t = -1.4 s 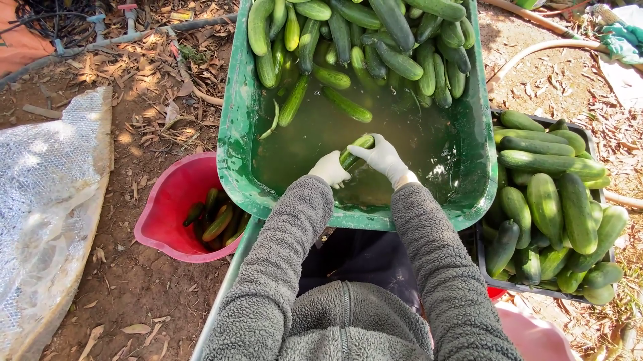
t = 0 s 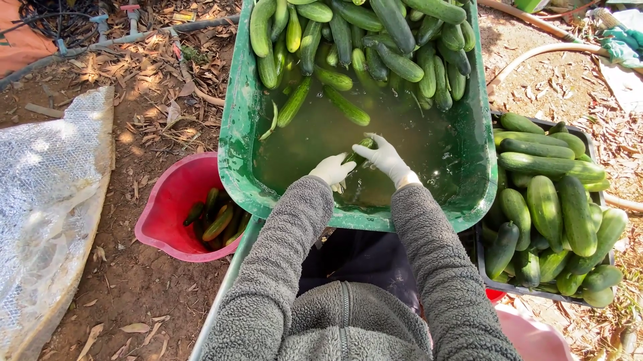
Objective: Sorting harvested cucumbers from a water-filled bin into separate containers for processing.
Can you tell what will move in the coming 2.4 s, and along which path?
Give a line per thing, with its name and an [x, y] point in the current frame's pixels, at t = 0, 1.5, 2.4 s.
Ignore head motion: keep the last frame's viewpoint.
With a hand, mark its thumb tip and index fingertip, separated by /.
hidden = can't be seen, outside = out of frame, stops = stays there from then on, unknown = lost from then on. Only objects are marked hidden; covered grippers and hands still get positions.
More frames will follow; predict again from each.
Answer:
small green cucumber: [358, 152] [209, 201] [218, 215]
left hand: [363, 168]/[351, 159] [213, 214]/[199, 196] [229, 231]/[223, 208]
right hand: [354, 146]/[369, 135] [412, 89]/[428, 69] [383, 87]/[399, 80]

